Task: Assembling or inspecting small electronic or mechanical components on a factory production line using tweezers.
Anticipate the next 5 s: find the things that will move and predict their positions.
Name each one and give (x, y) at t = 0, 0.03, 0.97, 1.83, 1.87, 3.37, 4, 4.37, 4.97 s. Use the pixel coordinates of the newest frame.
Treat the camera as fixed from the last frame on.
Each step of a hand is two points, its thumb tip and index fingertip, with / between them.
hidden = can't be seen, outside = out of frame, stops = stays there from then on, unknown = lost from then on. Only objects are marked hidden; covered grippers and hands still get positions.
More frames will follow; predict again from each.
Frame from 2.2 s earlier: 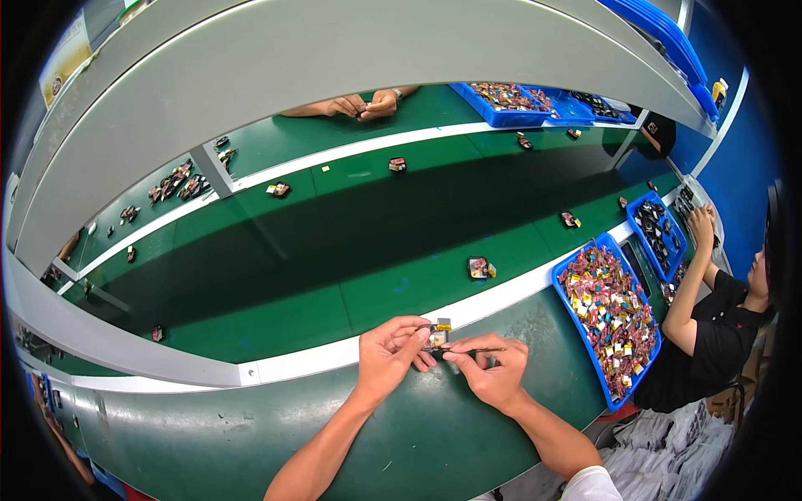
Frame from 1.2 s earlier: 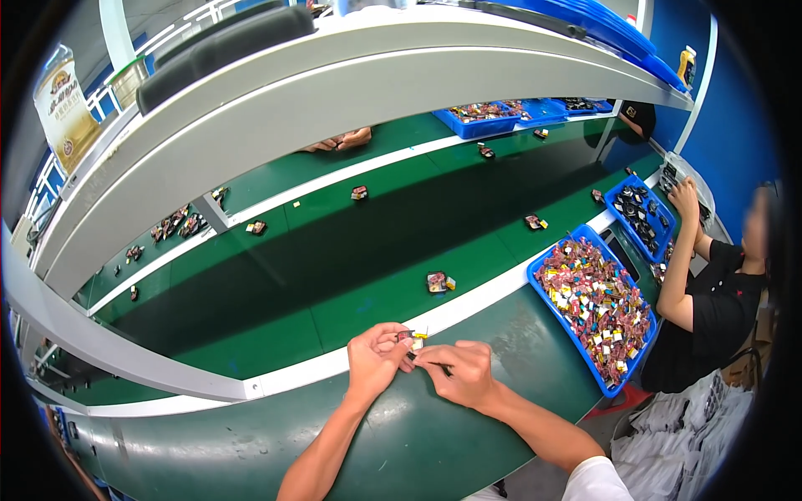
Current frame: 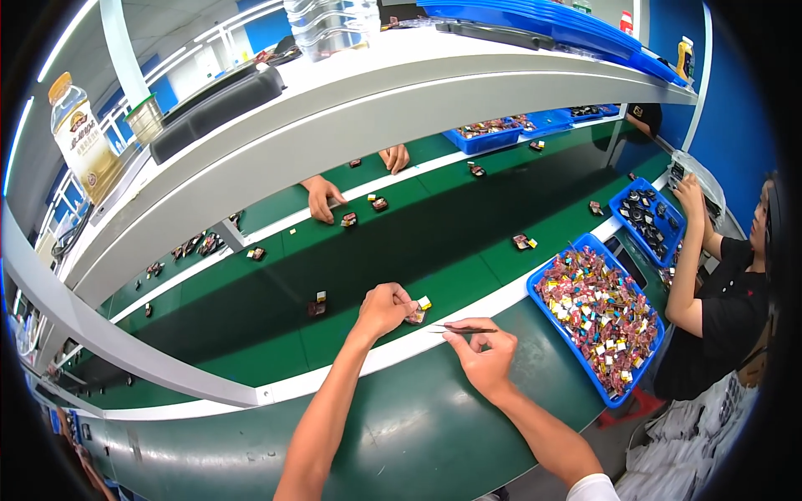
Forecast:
black tweezers: (466, 329) (468, 328) (462, 339) (469, 331) (469, 331) (466, 337) (459, 350) (454, 357) (452, 360)
small black electronic module with battery: (416, 311) (418, 309) (414, 344) (424, 346) (424, 345) hidden (425, 341) stops
left hand: (411, 305)/(405, 307) (412, 306)/(406, 308) (418, 338)/(414, 336) (423, 341)/(423, 335) (423, 341)/(424, 334) unknown
right hand: (447, 333)/(454, 327) (449, 333)/(455, 326) (444, 349)/(450, 339) (451, 345)/(455, 336) (451, 345)/(454, 337) (446, 344)/(452, 337) (444, 353)/(446, 352) (442, 355)/(442, 355) (439, 357)/(441, 358)

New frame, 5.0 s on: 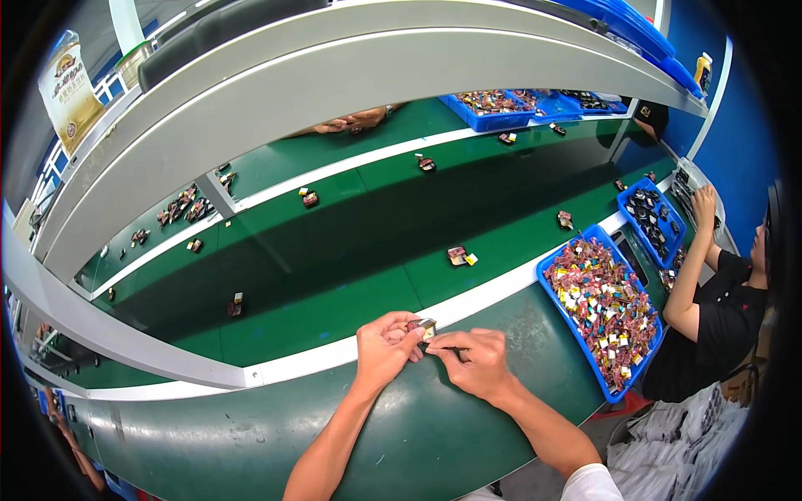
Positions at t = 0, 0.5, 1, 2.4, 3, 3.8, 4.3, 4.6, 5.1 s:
black tweezers: (451, 349) (463, 328) (455, 333) (467, 323) (469, 318) (468, 324) (459, 332) (457, 336) (462, 327)
small black electronic module with battery: (424, 332) (354, 271) (261, 301) stops
small black electronic module with battery: (460, 257) (460, 257) (453, 261) (411, 320) (409, 322) (419, 325) (415, 328) (415, 333) (417, 325)
left hand: (423, 329)/(420, 321) (324, 261)/(317, 264) (438, 257)/(430, 249) (416, 319)/(415, 315) (419, 319)/(417, 313) (416, 321)/(420, 313) (418, 322)/(418, 320) (416, 324)/(417, 324) (417, 324)/(423, 316)
right hand: (437, 345)/(439, 346) (449, 327)/(455, 323) (443, 333)/(449, 330) (449, 329)/(457, 324) (452, 326)/(457, 318) (444, 332)/(451, 325) (441, 337)/(445, 334) (439, 341)/(443, 337) (443, 334)/(449, 328)

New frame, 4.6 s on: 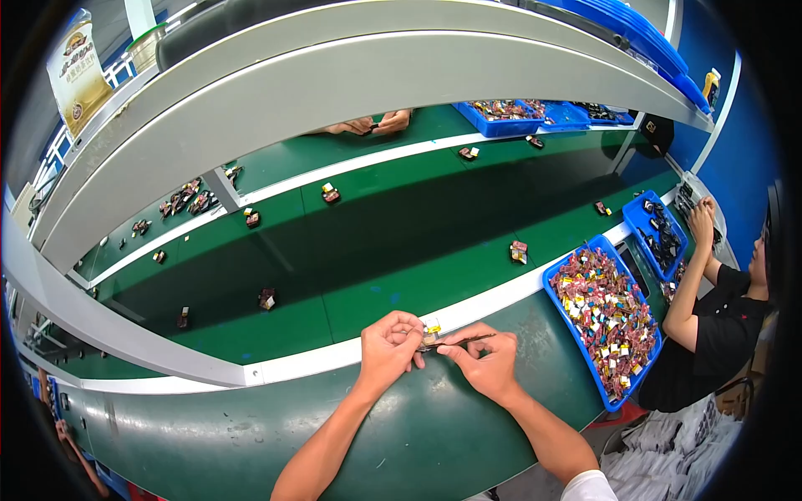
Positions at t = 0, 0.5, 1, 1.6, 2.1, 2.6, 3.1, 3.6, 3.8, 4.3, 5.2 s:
black tweezers: (464, 342) (469, 333) (471, 330) (471, 330) (465, 334) (464, 341) (458, 351) (460, 348) (459, 348) (464, 344) (482, 320)
left hand: (422, 328)/(422, 328) (423, 329)/(429, 320) (427, 333)/(434, 320) (427, 334)/(434, 324) (419, 328)/(427, 322) (420, 328)/(428, 322) (427, 331)/(427, 327) (423, 328)/(424, 325) (423, 329)/(423, 322) (423, 331)/(430, 320) (431, 338)/(435, 319)
right hand: (445, 346)/(449, 343) (449, 340)/(456, 334) (449, 339)/(456, 333) (449, 339)/(455, 333) (446, 341)/(452, 333) (443, 345)/(449, 338) (439, 351)/(443, 347) (438, 350)/(443, 344) (438, 349)/(443, 345) (444, 344)/(448, 340) (460, 327)/(467, 318)

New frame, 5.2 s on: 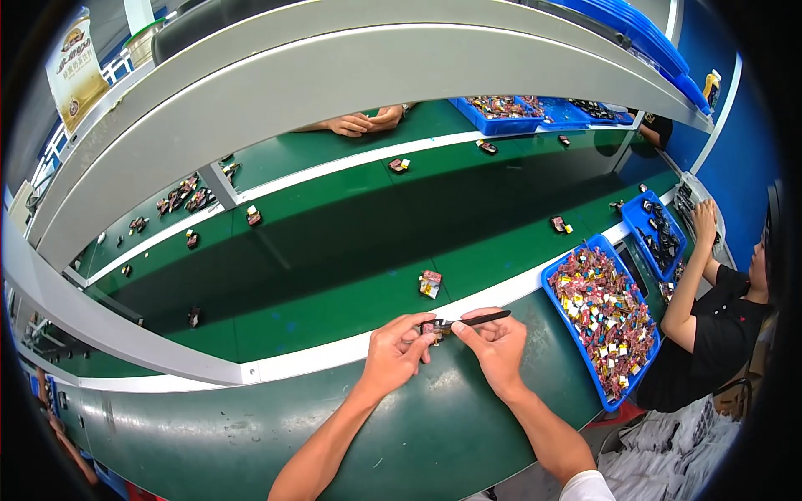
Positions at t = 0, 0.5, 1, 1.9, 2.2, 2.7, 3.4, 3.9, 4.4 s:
black tweezers: (481, 319) (478, 319) (474, 328) (465, 339) (462, 343) (458, 351) (453, 350) (472, 325) (466, 328)
small black electronic module with battery: (436, 329) (441, 331) (427, 325) (426, 327) (429, 328) (427, 332) (439, 333) (307, 286) (235, 309)
small black electronic module with battery: (430, 283) (430, 283) (430, 283) (430, 283) (430, 283) (430, 283) (430, 283) (430, 283) (348, 323)
left hand: (429, 337)/(434, 318) (433, 341)/(438, 323) (418, 324)/(424, 313) (420, 326)/(427, 316) (422, 329)/(428, 318) (426, 331)/(427, 321) (421, 331)/(422, 324) (306, 277)/(305, 274) (340, 304)/(345, 296)
right hand: (458, 326)/(465, 317) (458, 328)/(463, 318) (454, 335)/(462, 326) (443, 342)/(448, 337) (441, 344)/(446, 339) (436, 350)/(441, 345) (433, 349)/(438, 347) (455, 327)/(462, 328) (451, 330)/(457, 327)

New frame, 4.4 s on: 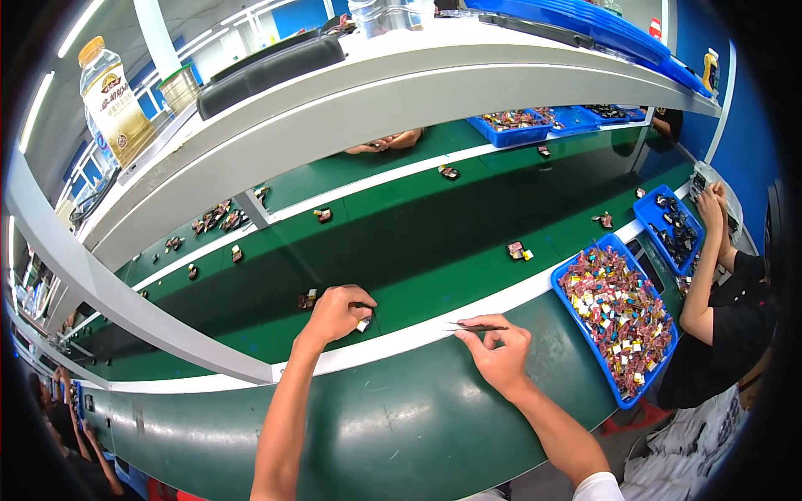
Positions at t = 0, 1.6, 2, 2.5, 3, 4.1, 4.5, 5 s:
black tweezers: (479, 328) (472, 333) (475, 328) (480, 326) (479, 327) (479, 330) (476, 337) (472, 347)
small black electronic module with battery: (362, 316) (421, 327) (424, 328) (429, 327) (427, 329) (423, 322) stops
left hand: (366, 311)/(371, 303) (429, 329)/(425, 331) (430, 328)/(428, 332) (434, 331)/(432, 333) (434, 332)/(433, 335) (436, 334)/(442, 324) stops
right hand: (464, 330)/(470, 327) (457, 339)/(463, 330) (456, 337)/(463, 328) (459, 337)/(464, 329) (458, 337)/(464, 330) (459, 339)/(465, 334) (457, 344)/(463, 339) (456, 347)/(457, 344)

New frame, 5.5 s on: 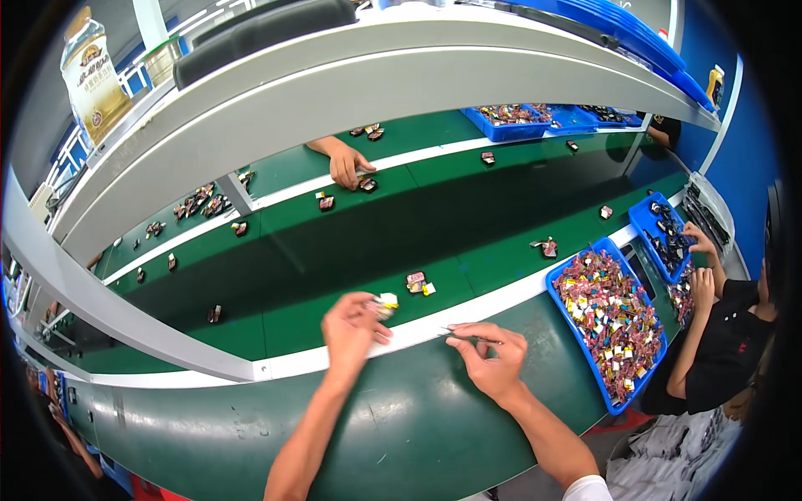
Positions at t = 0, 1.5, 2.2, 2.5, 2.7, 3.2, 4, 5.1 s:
black tweezers: (474, 338) (476, 329) (473, 328) (475, 327) (475, 327) (475, 336) (474, 334) (458, 356)
small black electronic module with battery: (382, 306) (269, 290) stops
small black electronic module with battery: (419, 283) (424, 334) (416, 333) (418, 333) (418, 333) (417, 333) (417, 333) (428, 338)
left hand: (373, 304)/(376, 299) (422, 330)/(423, 329) (425, 332)/(424, 327) stops
right hand: (452, 340)/(458, 335) (453, 337)/(461, 330) (454, 338)/(459, 329) (455, 337)/(461, 329) (454, 337)/(461, 329) (452, 344)/(459, 339) (451, 343)/(458, 337) (443, 352)/(443, 353)

